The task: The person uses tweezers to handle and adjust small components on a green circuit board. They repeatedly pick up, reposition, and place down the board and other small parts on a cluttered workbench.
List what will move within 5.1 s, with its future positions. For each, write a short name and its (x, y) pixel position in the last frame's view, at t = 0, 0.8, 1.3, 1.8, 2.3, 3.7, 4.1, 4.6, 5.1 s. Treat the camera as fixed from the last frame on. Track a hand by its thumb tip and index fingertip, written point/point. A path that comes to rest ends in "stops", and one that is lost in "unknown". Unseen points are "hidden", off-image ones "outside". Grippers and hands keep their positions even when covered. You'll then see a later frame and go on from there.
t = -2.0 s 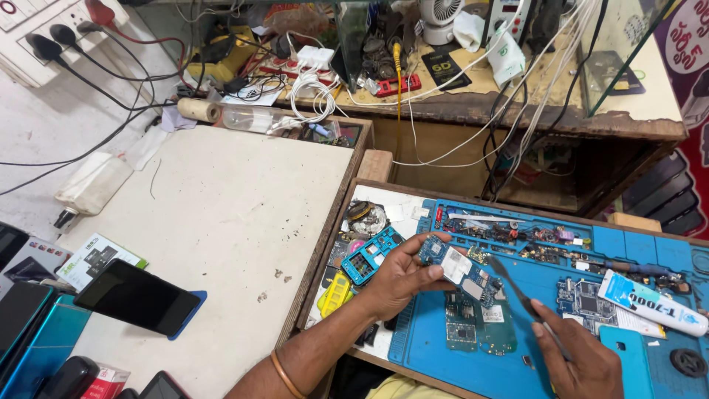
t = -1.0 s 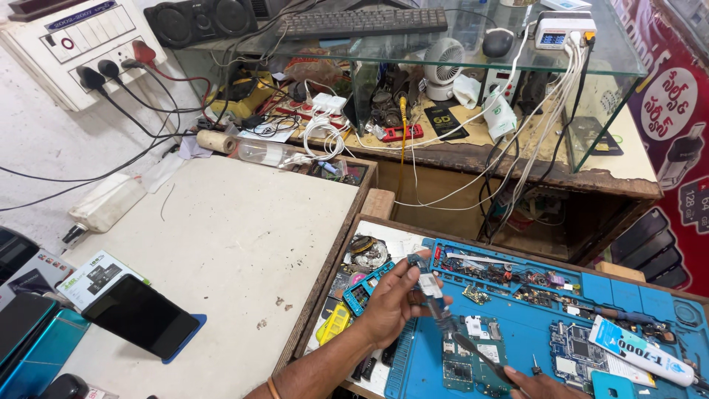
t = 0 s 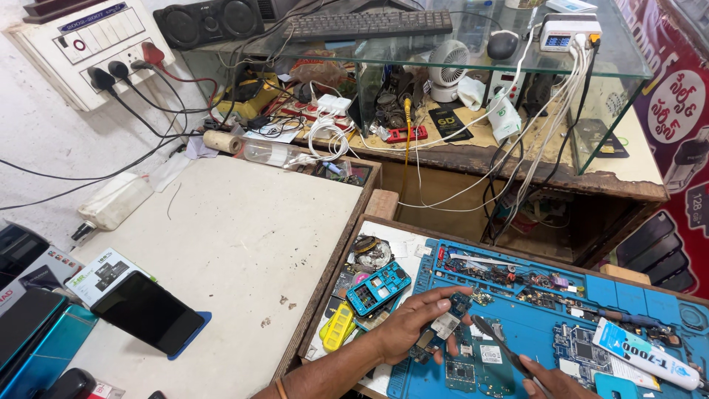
blue-green phone circuit board with white label: (442, 327) (436, 340) (487, 359) (492, 355) (499, 347) (475, 332) (452, 291) (450, 297) (457, 308)
black and white toothbrush: (514, 359) (528, 348) (510, 352) (540, 367) (551, 356) (530, 353) (522, 354) (519, 356) (507, 365)
left hand: (445, 302)/(466, 290) (456, 313)/(459, 302) (469, 328)/(464, 321) (483, 354)/(466, 310) (488, 365)/(489, 325) (478, 359)/(466, 316) (455, 315)/(445, 276) (435, 287)/(461, 277) (444, 294)/(464, 284)
right hand: (518, 375)/(511, 347) (525, 364)/(525, 374) (509, 379)/(512, 369) (528, 383)/(526, 384) (539, 389)/(548, 372) (541, 374)/(541, 350) (537, 380)/(533, 354) (535, 381)/(530, 354) (525, 387)/(519, 362)

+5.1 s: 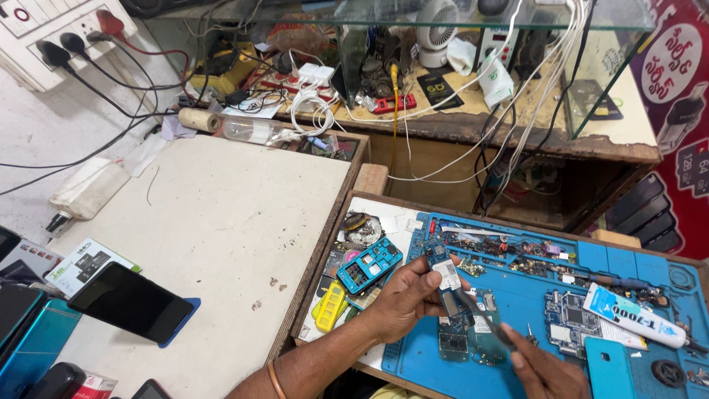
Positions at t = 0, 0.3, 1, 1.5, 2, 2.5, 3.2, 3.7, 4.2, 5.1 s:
blue-green phone circuit board with white label: (449, 283) (439, 271) (456, 300) (453, 295) (459, 299) (451, 296) (458, 301) (474, 331) (455, 306) (455, 309)
black and white toothbrush: (500, 332) (495, 348) (484, 356) (482, 358) (476, 346) (478, 353) (485, 352) (522, 336) (533, 326) (538, 319)
left hand: (435, 269)/(456, 257) (421, 253)/(456, 254) (441, 273)/(483, 295) (437, 270)/(480, 289) (442, 272)/(486, 290) (436, 270)/(480, 287) (441, 272)/(483, 292) (463, 307)/(487, 332) (442, 276)/(486, 303) (444, 285)/(481, 305)
right hand: (517, 353)/(511, 329) (510, 362)/(505, 335) (500, 372)/(489, 343) (503, 381)/(491, 351) (494, 374)/(488, 343) (498, 380)/(481, 349) (504, 379)/(491, 345) (531, 365)/(530, 335) (546, 350)/(545, 323) (548, 344)/(553, 318)

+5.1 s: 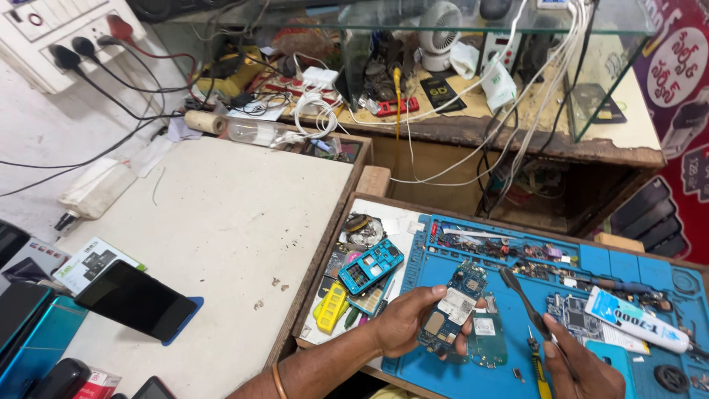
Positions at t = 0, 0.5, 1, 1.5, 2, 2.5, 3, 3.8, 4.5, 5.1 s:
blue-green phone circuit board with white label: (453, 309) (448, 314) (449, 322) (431, 284) (417, 276) (409, 270) (407, 265) (491, 334) (495, 335) (487, 341)
black and white toothbrush: (537, 320) (530, 325) (522, 332) (530, 323) (528, 322) (525, 323) (525, 324) (508, 338) (515, 343) (505, 344)
left hand: (442, 286)/(479, 306) (444, 283)/(477, 314) (449, 291)/(476, 323) (416, 258)/(447, 284) (403, 242)/(432, 255) (402, 239)/(421, 266) (396, 235)/(416, 249) (488, 326)/(484, 296) (477, 319)/(481, 305) (472, 315)/(474, 316)
right hand: (547, 345)/(552, 320) (543, 350)/(544, 325) (539, 355)/(537, 330) (547, 349)/(548, 324) (545, 348)/(546, 323) (543, 350)/(544, 324) (544, 351)/(544, 327) (492, 363)/(496, 371) (498, 365)/(500, 370) (492, 367)/(493, 375)

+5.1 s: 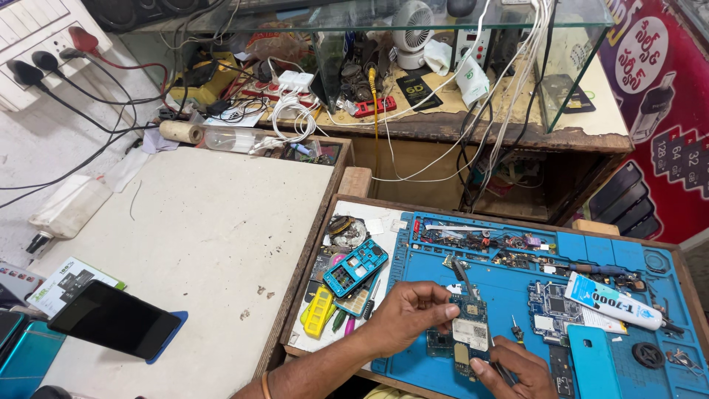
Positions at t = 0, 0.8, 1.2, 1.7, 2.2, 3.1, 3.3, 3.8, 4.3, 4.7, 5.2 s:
blue-green phone circuit board with white label: (470, 335) (476, 318) (432, 263) (431, 264) (433, 280) (437, 291) (454, 317) (432, 291) (414, 264) (409, 262) (430, 289)
black and white toothbrush: (489, 336) (498, 328) (506, 302) (498, 307) (496, 309) (501, 306) (501, 307) (496, 304) (498, 300) (499, 303) (500, 307)
left hand: (452, 310)/(455, 311) (461, 320)/(460, 321) (420, 272)/(421, 268) (418, 273)/(421, 271) (421, 277)/(427, 271) (429, 287)/(430, 286) (442, 310)/(442, 307) (427, 288)/(421, 285) (410, 273)/(398, 245) (402, 261)/(394, 247) (424, 289)/(418, 271)
right hand: (476, 360)/(479, 367) (490, 352)/(483, 351) (511, 339)/(508, 308) (509, 339)/(510, 309) (518, 334)/(517, 305) (515, 340)/(510, 317) (516, 340)/(509, 317) (509, 335)/(505, 315) (515, 331)/(511, 311) stops

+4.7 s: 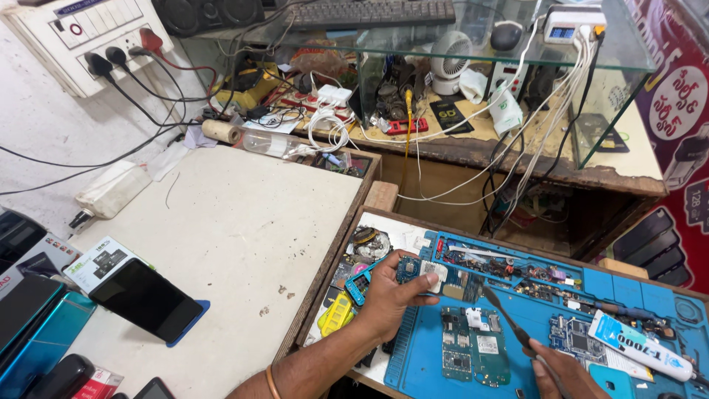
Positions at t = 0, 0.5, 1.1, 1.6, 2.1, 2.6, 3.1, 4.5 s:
blue-green phone circuit board with white label: (440, 279) (458, 309) (465, 317) (464, 317) (469, 327) (466, 329) (449, 291) (454, 313)
left hand: (433, 277)/(426, 263) (453, 308)/(447, 290) (463, 319)/(458, 300) (459, 316)/(450, 301) (465, 326)/(455, 311) (462, 324)/(453, 309) (442, 290)/(431, 280) (454, 309)/(460, 299)
right hand: (542, 363)/(541, 343) (541, 368)/(539, 348) (538, 374)/(535, 350) (522, 372)/(524, 347) (530, 374)/(531, 345) (531, 372)/(532, 345) (546, 366)/(547, 343) (525, 369)/(525, 346)

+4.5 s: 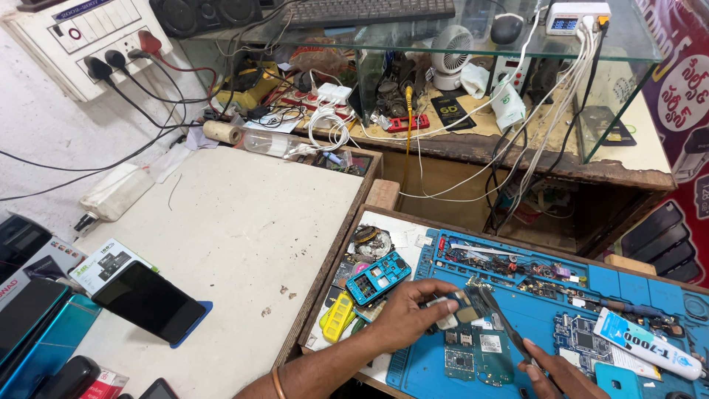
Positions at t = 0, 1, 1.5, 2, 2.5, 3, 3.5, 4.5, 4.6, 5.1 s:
blue-green phone circuit board with white label: (454, 310) (448, 312) (445, 327) (447, 319) (446, 316) (475, 365) (498, 341) (508, 341) stops
black and white toothbrush: (517, 340) (514, 342) (505, 353) (504, 342) (511, 343) (510, 346) (546, 340) (558, 339) stops
left hand: (453, 307)/(460, 296) (451, 305)/(457, 294) (449, 322)/(455, 311) (449, 316)/(454, 306) (452, 313)/(458, 303) (478, 365)/(475, 349) (461, 311)/(474, 295) (466, 338)/(470, 328) (465, 339)/(468, 328) (460, 342)/(461, 331)
right hand: (529, 365)/(528, 342) (532, 369)/(533, 350) (520, 377)/(518, 354) (518, 367)/(517, 348) (525, 367)/(525, 348) (495, 393)/(507, 350) (516, 383)/(541, 345) (525, 385)/(551, 344) (526, 387)/(550, 346) (527, 390)/(555, 353)

